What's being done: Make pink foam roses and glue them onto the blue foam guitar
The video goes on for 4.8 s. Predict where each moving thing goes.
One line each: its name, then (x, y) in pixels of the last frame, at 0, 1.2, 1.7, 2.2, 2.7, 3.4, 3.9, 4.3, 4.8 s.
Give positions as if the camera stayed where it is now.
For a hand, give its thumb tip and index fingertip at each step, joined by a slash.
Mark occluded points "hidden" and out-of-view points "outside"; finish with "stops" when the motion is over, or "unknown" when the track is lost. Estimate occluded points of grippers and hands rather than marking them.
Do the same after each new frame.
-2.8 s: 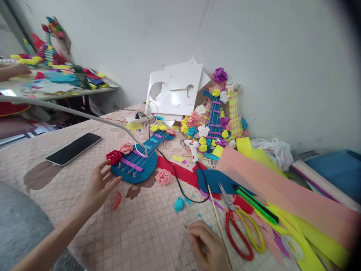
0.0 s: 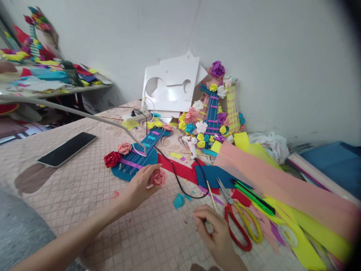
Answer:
white hot glue gun: (191, 144) (211, 138) (204, 161) (147, 172) (124, 170) (123, 168) (132, 173) (139, 178) (143, 179)
small teal foam leaf: (179, 199) (180, 201) (140, 197) (106, 179) (105, 174) (105, 174) (106, 174) (110, 170) hidden
left hand: (159, 183)/(161, 167) (174, 204)/(177, 204) (142, 198)/(139, 199) (108, 177)/(111, 174) (106, 174)/(104, 173) (105, 172)/(106, 172) (108, 171)/(108, 167) (111, 168)/(108, 164) (114, 169)/(107, 164)
right hand: (199, 219)/(194, 223) (205, 143)/(204, 144) (199, 171)/(199, 167) (145, 187)/(145, 182) (124, 182)/(123, 179) (123, 179)/(123, 179) (132, 186)/(124, 177) (141, 192)/(130, 177) (145, 193)/(134, 177)

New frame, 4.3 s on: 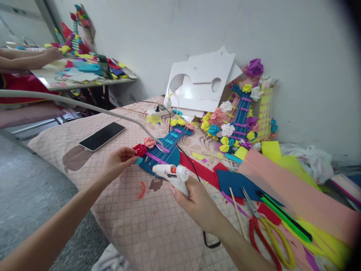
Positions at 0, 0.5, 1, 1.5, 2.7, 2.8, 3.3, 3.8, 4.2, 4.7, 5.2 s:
white hot glue gun: (174, 175) (177, 176) (180, 177) (190, 175) (231, 174) (227, 173) (165, 168) (156, 166) (157, 167) (171, 172) (181, 174)
small teal foam leaf: hidden hidden hidden hidden (198, 203) (190, 201) (140, 167) (139, 168) (140, 167) (144, 168) (145, 168)
left hand: (140, 159)/(137, 155) (141, 160)/(134, 155) (140, 161)/(133, 152) (140, 159)/(130, 146) (197, 202)/(199, 206) (185, 202)/(188, 205) (135, 171)/(137, 172) (134, 170)/(137, 171) (136, 170)/(139, 171) (138, 170)/(142, 171) (140, 169)/(142, 171)
right hand: (174, 188)/(164, 172) (178, 190)/(168, 173) (180, 192)/(172, 178) (190, 190)/(188, 194) (232, 181)/(221, 185) (226, 182)/(217, 186) (165, 179)/(162, 175) (156, 176)/(157, 176) (156, 177)/(158, 177) (169, 183)/(162, 172) (179, 186)/(174, 178)

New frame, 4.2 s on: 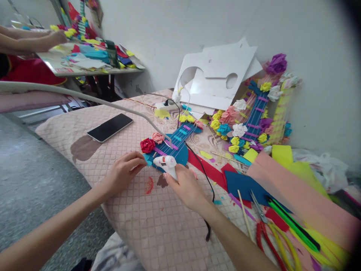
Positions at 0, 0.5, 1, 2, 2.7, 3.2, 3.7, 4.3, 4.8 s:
pink foam rose: (193, 175) (193, 175) (193, 175) (193, 175) (193, 175) (193, 175) (193, 175) (192, 178) (184, 177)
white hot glue gun: (166, 163) (184, 171) (195, 174) (198, 176) (199, 175) (205, 176) (216, 175) (233, 174) (232, 171)
left hand: (145, 165)/(148, 166) (146, 165)/(150, 166) (149, 164)/(150, 166) (148, 165)/(152, 162) (143, 167)/(148, 171) (146, 170)/(150, 174) (150, 180)/(158, 180) (196, 188)/(197, 169) (185, 185)/(189, 166)
right hand: (166, 174)/(167, 174) (182, 182)/(175, 170) (192, 186)/(186, 177) (196, 188)/(189, 176) (197, 188)/(190, 180) (203, 190)/(205, 204) (215, 184)/(210, 193) (236, 182)/(221, 185) (230, 182)/(218, 181)

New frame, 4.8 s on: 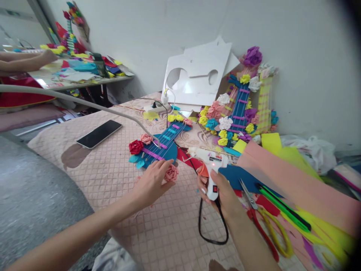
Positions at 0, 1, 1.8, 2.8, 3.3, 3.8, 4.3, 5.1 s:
pink foam rose: (171, 173) (183, 177) (156, 168) (154, 167) (153, 166) (128, 154) (135, 157) (136, 158)
white hot glue gun: (210, 161) (208, 163) (198, 173) (188, 181) (189, 179) (190, 176) (193, 174) (197, 172)
left hand: (172, 181)/(175, 162) (183, 184)/(186, 162) (152, 163)/(162, 162) (149, 163)/(157, 159) (149, 162)/(157, 159) (130, 158)/(130, 148) (139, 162)/(136, 147) (142, 161)/(142, 153)
right hand: (208, 171)/(200, 173) (193, 173)/(197, 173) (197, 183)/(188, 189) (185, 194)/(179, 191) unknown

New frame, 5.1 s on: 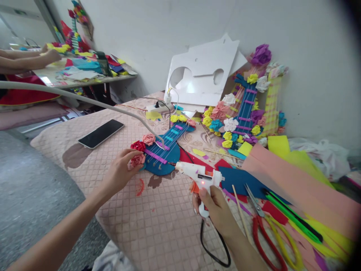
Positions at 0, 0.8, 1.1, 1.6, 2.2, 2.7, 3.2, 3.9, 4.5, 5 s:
white hot glue gun: (201, 177) (201, 177) (202, 176) (204, 175) (163, 172) (155, 163) (159, 170) (219, 174) (223, 153) (211, 139)
left hand: (144, 163)/(144, 154) (142, 162)/(146, 161) (136, 159)/(141, 157) (138, 163)/(145, 159) (140, 165)/(138, 155) (140, 164)/(139, 155) (140, 164)/(139, 154) (136, 168)/(134, 153) (131, 164)/(130, 154) (129, 175)/(133, 171)
right hand: (199, 186)/(195, 202) (200, 186)/(194, 200) (200, 186)/(193, 199) (203, 181)/(192, 185) (162, 180)/(163, 186) (154, 171)/(157, 175) (158, 178)/(161, 183) (217, 182)/(212, 188) (217, 156)/(214, 163) (207, 142)/(208, 146)

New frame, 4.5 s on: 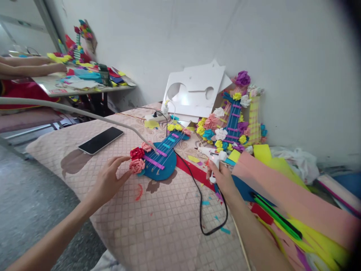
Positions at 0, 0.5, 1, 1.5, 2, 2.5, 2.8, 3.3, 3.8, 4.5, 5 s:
white hot glue gun: (214, 157) (205, 146) (202, 146) (204, 146) stops
left hand: (133, 169)/(132, 159) (131, 178)/(134, 175) (137, 184)/(140, 182) (141, 187)/(146, 186) (148, 190)/(155, 186) (150, 191)/(157, 185) (148, 191)/(156, 186) (149, 191)/(157, 178) (146, 203)/(155, 200) (151, 210)/(160, 209) (172, 194)/(179, 188)
right hand: (210, 160)/(208, 168) (202, 149)/(202, 153) (199, 153)/(201, 154) (206, 155)/(209, 152) (165, 174)/(165, 171) (162, 158)/(163, 161) (165, 168)/(165, 171) (169, 196)/(171, 199) (151, 179)/(150, 184) (191, 177)/(188, 180) (209, 188)/(199, 190)

